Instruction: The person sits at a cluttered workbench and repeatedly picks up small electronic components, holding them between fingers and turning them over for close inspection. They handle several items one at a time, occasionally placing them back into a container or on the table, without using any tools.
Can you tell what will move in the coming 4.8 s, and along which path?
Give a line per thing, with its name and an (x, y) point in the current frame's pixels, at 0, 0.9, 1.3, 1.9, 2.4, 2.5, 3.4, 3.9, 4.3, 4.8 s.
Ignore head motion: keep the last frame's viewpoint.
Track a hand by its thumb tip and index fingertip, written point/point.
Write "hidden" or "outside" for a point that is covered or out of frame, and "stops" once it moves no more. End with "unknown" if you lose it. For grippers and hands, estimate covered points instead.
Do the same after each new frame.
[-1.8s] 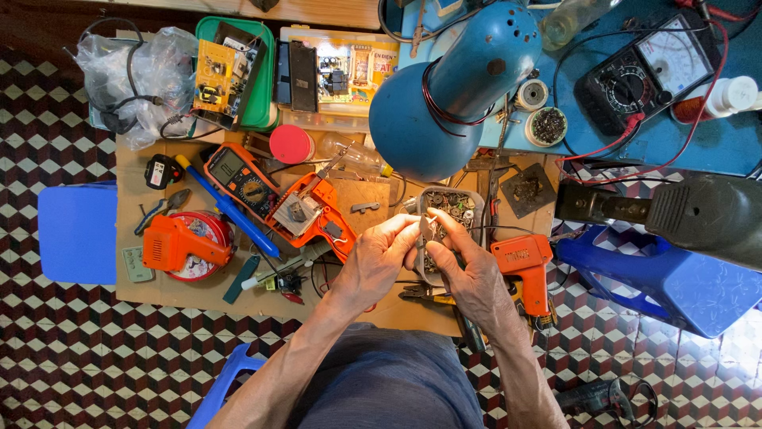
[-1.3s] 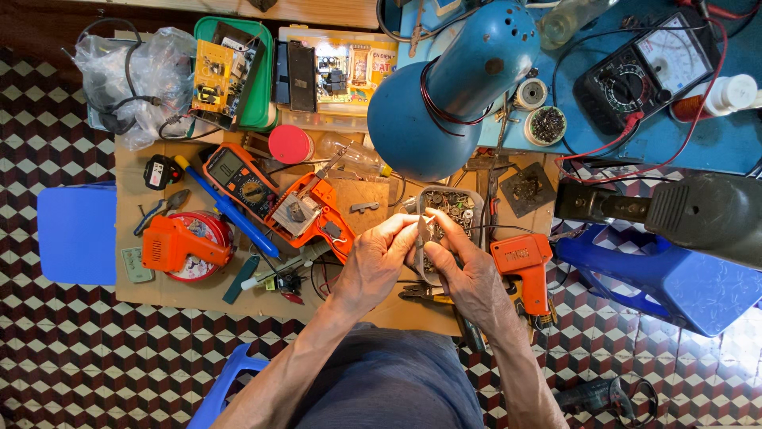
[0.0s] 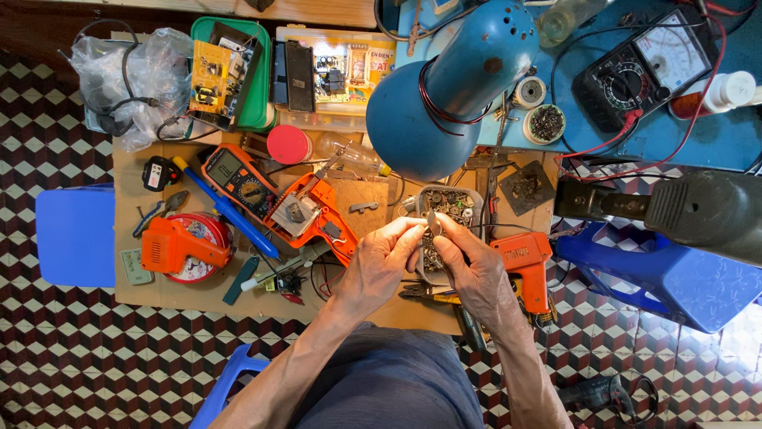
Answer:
small green-handled blade tool: (435, 238) (426, 251) (438, 261) (421, 277) stops
thin metal rod: (424, 225) (430, 221) (410, 260) (412, 247) (440, 242) (443, 234) (437, 225) (428, 225) (422, 224) (420, 223)
small flat grey metal bracket: (363, 207) (363, 207) (363, 207) (363, 207) (379, 213) (384, 215) (413, 225) (403, 217) stops
left hand: (418, 231)/(433, 230) (422, 235)/(426, 221) (402, 263)/(418, 253) (414, 253)/(419, 238) (364, 207)/(370, 196) (361, 203)/(368, 196) (407, 223)/(414, 210) (414, 230)/(411, 214) (411, 233)/(409, 215) (408, 229)/(408, 209)
right hand: (438, 239)/(436, 212) (433, 251)/(437, 211) (449, 268)/(452, 249) (419, 269)/(415, 251) (445, 259)/(441, 253) (449, 255)/(444, 246) (441, 232)/(441, 227) (433, 232)/(434, 229) (427, 231)/(428, 228) (427, 230)/(431, 228)

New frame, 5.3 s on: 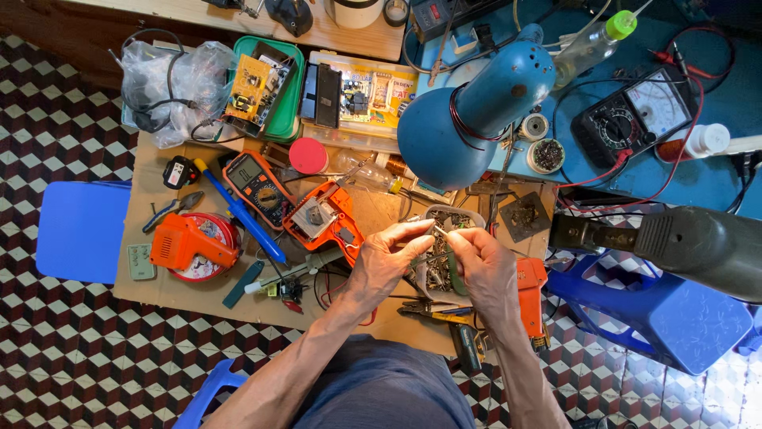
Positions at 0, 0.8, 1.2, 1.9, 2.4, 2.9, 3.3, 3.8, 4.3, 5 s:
small flat grey metal bracket: (430, 230) (440, 241) (440, 239) (438, 239) (438, 237) (433, 243) (438, 245) stops
left hand: (428, 242)/(431, 223) (434, 251)/(438, 233) (434, 247)/(438, 231) (434, 251)/(436, 233) (433, 251)/(436, 231) (431, 252)/(434, 232) (433, 254)/(437, 235) stops
right hand: (454, 239)/(448, 245) (459, 249)/(455, 248) (457, 247)/(448, 253) (449, 248)/(453, 242) (453, 247)/(449, 244) (445, 256)/(451, 256) (448, 257)/(448, 251) (455, 252)/(459, 247) stops

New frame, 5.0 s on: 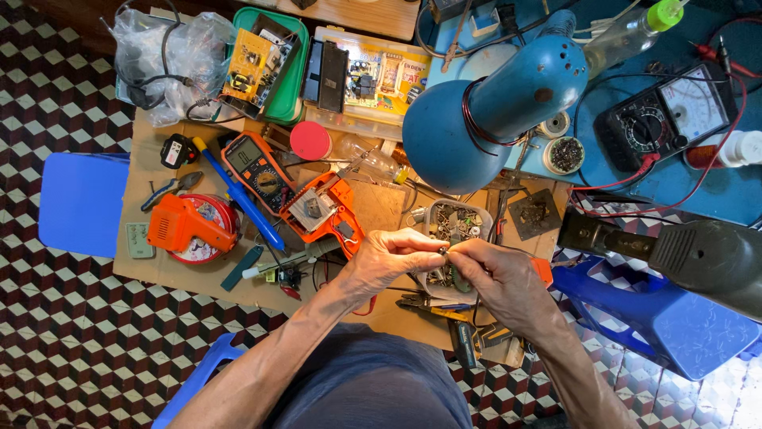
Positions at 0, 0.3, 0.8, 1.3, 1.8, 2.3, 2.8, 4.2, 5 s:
small green-handled blade tool: (458, 274) (458, 274) (458, 274) (458, 274) (458, 274) (458, 274) (458, 274) (458, 274) (461, 250)
thin metal rod: (446, 251) (437, 250) (388, 261) (398, 252) (413, 253) (419, 254) (434, 286) hidden (428, 265)
small flat grey metal bracket: (442, 250) (434, 248) (385, 257) (393, 252) (409, 250) (414, 252) (430, 283) (374, 215) (374, 215)
left hand: (433, 260)/(443, 245) (428, 260)/(437, 247) (379, 267)/(382, 252) (389, 265)/(389, 250) (405, 264)/(406, 243) (409, 263)/(414, 247) (425, 291)/(436, 276) (424, 246)/(424, 236) (435, 244)/(451, 236)
right hand: (457, 259)/(451, 261) (445, 258)/(446, 259) (397, 273)/(400, 260) (404, 263)/(410, 254) (417, 261)/(428, 256) (422, 262)/(431, 260) (444, 297)/(440, 292) (477, 286)/(469, 281) (452, 270)/(460, 247)

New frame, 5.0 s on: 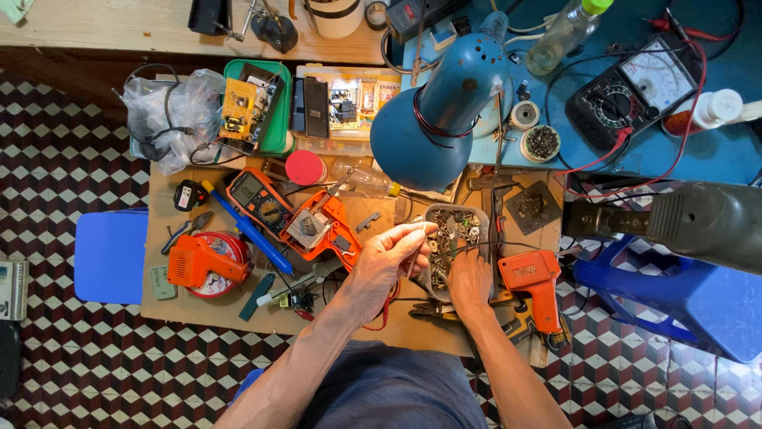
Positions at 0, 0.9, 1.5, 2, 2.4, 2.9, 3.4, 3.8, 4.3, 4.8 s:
small green-handled blade tool: (461, 244) (441, 238) (414, 241) (420, 238) (418, 242) (424, 240) (423, 242) (428, 239) (429, 241) (436, 235)
thin metal rod: (416, 254) (419, 220) (411, 219) (408, 216) (417, 219) (412, 222) (422, 222) (418, 223) (428, 221) (423, 226)
left hand: (417, 233)/(435, 224) (411, 226)/(420, 222) (401, 226)/(414, 224) (405, 226)/(418, 223) (405, 226)/(419, 222) (409, 227)/(423, 224) (410, 230)/(422, 223) (412, 230)/(423, 223) (417, 229)/(428, 221) (418, 232)/(433, 228)
right hand: (456, 266)/(461, 241) (449, 259)/(450, 232) (413, 247)/(419, 209) (420, 243)/(423, 214) (420, 248)/(426, 211) (425, 246)/(432, 217) (423, 249)/(431, 213) (426, 247)/(433, 217) (430, 247)/(437, 216) (432, 242)/(435, 214)

